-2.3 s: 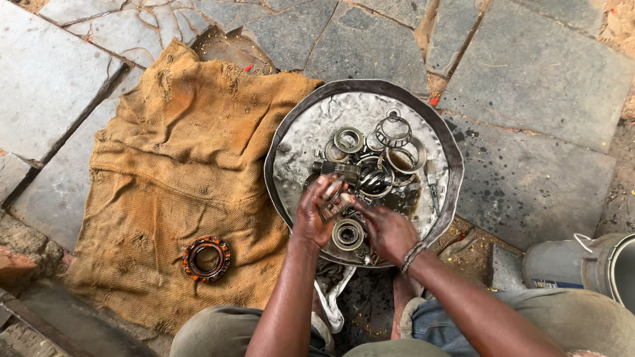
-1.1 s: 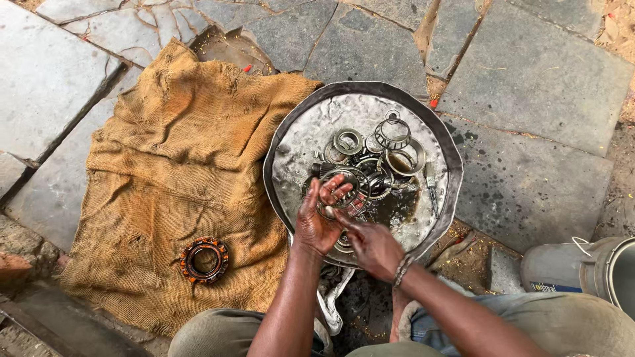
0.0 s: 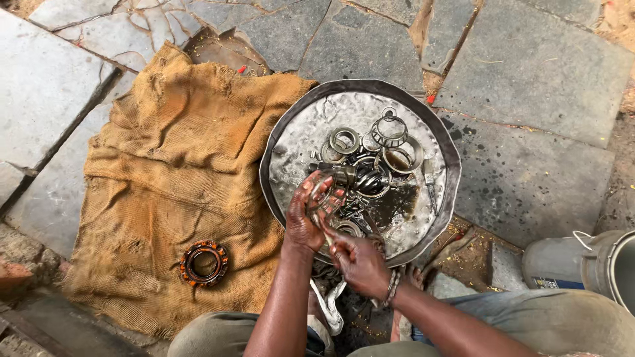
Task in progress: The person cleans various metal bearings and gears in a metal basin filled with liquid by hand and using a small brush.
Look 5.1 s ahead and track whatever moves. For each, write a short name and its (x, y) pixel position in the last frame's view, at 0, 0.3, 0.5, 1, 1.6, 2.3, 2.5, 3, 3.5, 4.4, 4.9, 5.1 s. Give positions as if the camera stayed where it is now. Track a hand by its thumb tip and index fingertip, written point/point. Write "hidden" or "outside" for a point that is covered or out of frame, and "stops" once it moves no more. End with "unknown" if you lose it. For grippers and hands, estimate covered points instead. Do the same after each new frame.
metal bearing cage: (323, 198) (317, 204) (317, 209) (317, 208) (324, 206) (329, 206) (327, 204) (327, 213) (317, 205) (323, 215) (325, 205) (326, 206)
small white toothbrush: (329, 238) (368, 202) (401, 224) (369, 239) (343, 212) (348, 208) (333, 237) (344, 216) (399, 223) (340, 210) (343, 218) (335, 227)
left hand: (304, 188)/(318, 173) (300, 182)/(311, 182) (296, 188)/(314, 193) (296, 195)/(311, 193) (306, 192)/(318, 185) (312, 187)/(321, 184) (313, 185)/(321, 182) (315, 188)/(323, 189) (292, 195)/(317, 189) (305, 201)/(315, 196) (309, 189)/(319, 190) (309, 189)/(320, 189)
right hand: (338, 253)/(325, 227) (382, 225)/(367, 198) (404, 227)/(399, 212) (362, 222)/(356, 208) (355, 231)/(343, 211) (362, 222)/(346, 207) (348, 244)/(334, 230) (360, 235)/(339, 215) (402, 232)/(400, 212) (354, 224)/(340, 207) (353, 235)/(339, 223) (353, 235)/(338, 222)

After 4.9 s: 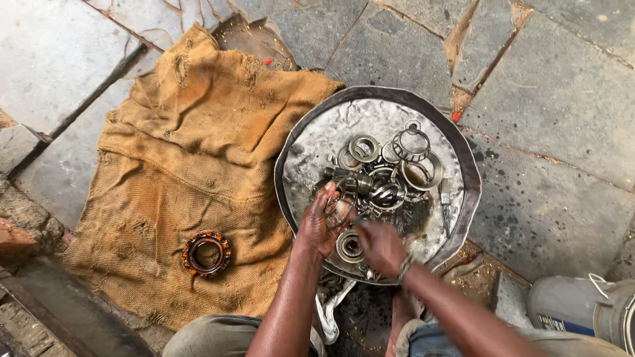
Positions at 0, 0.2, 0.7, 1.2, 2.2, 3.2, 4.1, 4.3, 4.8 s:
metal bearing cage: (340, 204) (341, 205) (340, 210) (343, 208) (344, 202) (352, 197) stops
small white toothbrush: (354, 219) (345, 226) (356, 217) (345, 249) (358, 260) (348, 231) (364, 205) (347, 222) (350, 226)
left hand: (327, 187)/(335, 187) (327, 186)/(335, 187) (332, 193)/(339, 193) (338, 194)/(343, 194) (319, 193)/(345, 193) (330, 183)/(348, 180) (332, 174)/(346, 177) (332, 176)/(343, 177) (331, 178)/(336, 175)
right hand: (363, 237)/(350, 223) (363, 237)/(349, 222) (361, 226)/(354, 211) (352, 250)/(347, 241) (351, 245)/(343, 224) (353, 247)/(343, 219) (374, 223)/(362, 200) (360, 245)/(347, 221) (361, 247)/(348, 227)

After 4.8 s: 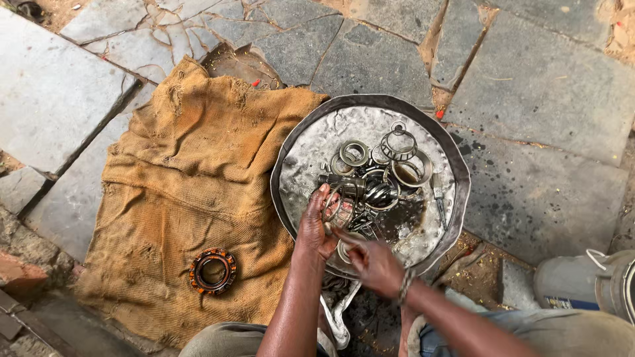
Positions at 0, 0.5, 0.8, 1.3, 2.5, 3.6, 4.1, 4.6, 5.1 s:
metal bearing cage: (338, 209) (338, 215) (340, 209) (343, 201) (340, 203) (332, 222) (332, 210) (336, 216) (339, 223)
small white toothbrush: (343, 236) (348, 233) (342, 241) (339, 232) (352, 259) (413, 228) (347, 255) (347, 242) (355, 223)
left hand: (318, 190)/(325, 188) (320, 193)/(330, 190) (317, 188)/(340, 193) (312, 191)/(342, 189) (318, 196)/(325, 185) (312, 198)/(331, 205) (321, 198)/(335, 207) (320, 194)/(337, 202) (328, 202)/(334, 213)
right hand: (355, 256)/(341, 237) (362, 245)/(347, 232) (352, 256)/(336, 228) (355, 248)/(339, 227) (343, 249)/(338, 224) (404, 237)/(410, 230) (347, 255)/(332, 236) (360, 251)/(341, 229) (373, 239)/(357, 220)

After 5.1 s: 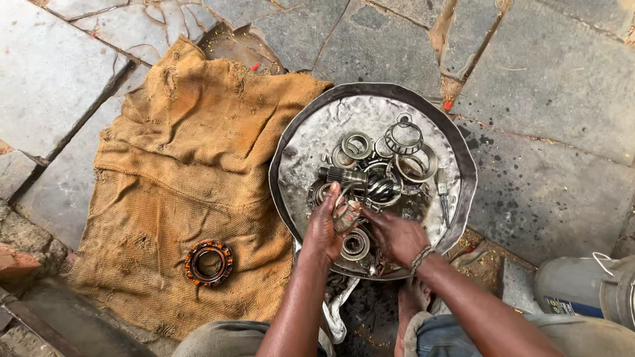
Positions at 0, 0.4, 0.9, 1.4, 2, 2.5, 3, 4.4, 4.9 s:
metal bearing cage: (345, 210) (335, 208) (324, 215) (338, 219) (344, 264) (345, 250) (366, 249) (327, 336) (291, 262)
small white toothbrush: (361, 210) (414, 223) (383, 236) (392, 235) (426, 284) (443, 278) (425, 278) (363, 246) (364, 251)
round metal basin: (372, 180) (372, 180) (372, 180) (372, 180) (372, 180) (372, 180) (372, 180) (369, 176) (366, 165)
left hand: (334, 189)/(340, 200) (313, 190)/(327, 190) (307, 203)/(306, 203) (319, 201)/(326, 196) (304, 258)/(320, 222) (308, 241)/(345, 219) (343, 226)/(372, 219) (276, 333)/(325, 305) (243, 249)/(296, 240)
right hand: (379, 227)/(363, 207) (416, 232)/(415, 217) (378, 222)/(378, 210) (384, 222)/(380, 198) (413, 271)/(407, 225) (436, 279)/(426, 226) (425, 289)/(416, 245) (370, 262)/(374, 263) (379, 258)/(370, 251)

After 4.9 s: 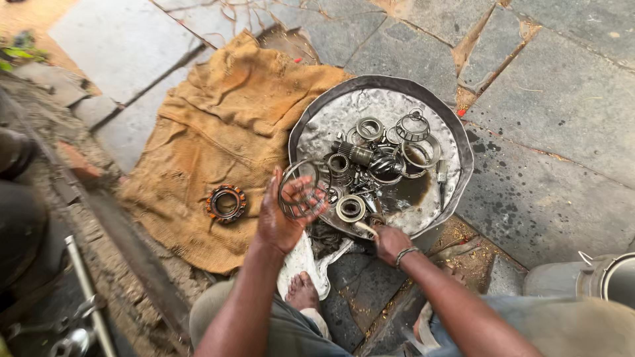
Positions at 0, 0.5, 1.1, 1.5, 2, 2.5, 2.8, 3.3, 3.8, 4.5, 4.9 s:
metal bearing cage: (304, 190) (314, 180) (315, 177) (321, 178) (348, 195) (444, 237) (444, 239) (428, 222) (415, 214) (382, 223) (366, 210)
small white toothbrush: (367, 229) (360, 247) (359, 284) (367, 267) (387, 178) (473, 222) (475, 226) (457, 208) (448, 212) (420, 235) (429, 209)
round metal basin: (381, 159) (376, 167) (384, 195) (381, 195) (389, 189) stops
brown burlap sack: (228, 147) (228, 147) (228, 147) (228, 147) (228, 147) (240, 143) (244, 151) (238, 163) (222, 168) stops
left hand: (271, 169)/(310, 177) (287, 161)/(318, 170) (290, 158)/(317, 162) (294, 156)/(325, 172) (302, 169)/(310, 165) (233, 242)/(229, 251) (259, 257)/(260, 272) (236, 305)/(226, 309) (166, 235)/(164, 229) (358, 194)/(372, 211) (347, 182)/(363, 188)
right hand: (380, 236)/(373, 232) (371, 255)/(365, 246) (372, 294)/(365, 283) (370, 268)/(373, 256) (371, 201)/(368, 201) (459, 236)/(467, 239) (462, 239)/(468, 242) (444, 222)/(445, 226) (429, 216)/(430, 225) (406, 214)/(396, 223) (418, 212)/(415, 200)

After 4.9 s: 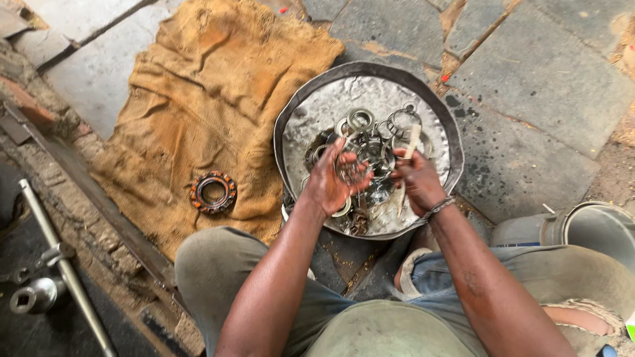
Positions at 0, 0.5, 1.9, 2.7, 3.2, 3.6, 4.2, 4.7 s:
metal bearing cage: (352, 167) (335, 151) (330, 159) (348, 155) (350, 158) (354, 155) (349, 160) (349, 163)
small white toothbrush: (407, 167) (379, 197) (390, 176) (366, 167) (341, 183) (349, 180) (341, 184) (361, 166)
left hand: (336, 140)/(349, 145) (312, 146)/(330, 147) (306, 144)/(318, 148) (329, 141)/(340, 138) (334, 144)/(343, 138) (328, 142)/(350, 145) (321, 145)/(344, 141) (329, 148)/(335, 140)
right hand: (397, 169)/(395, 157) (379, 208)/(374, 200) (399, 188)/(394, 178) (385, 191)/(370, 175) (362, 209)/(350, 187) (369, 211)/(353, 177) (360, 214)/(347, 179) (374, 193)/(360, 166)

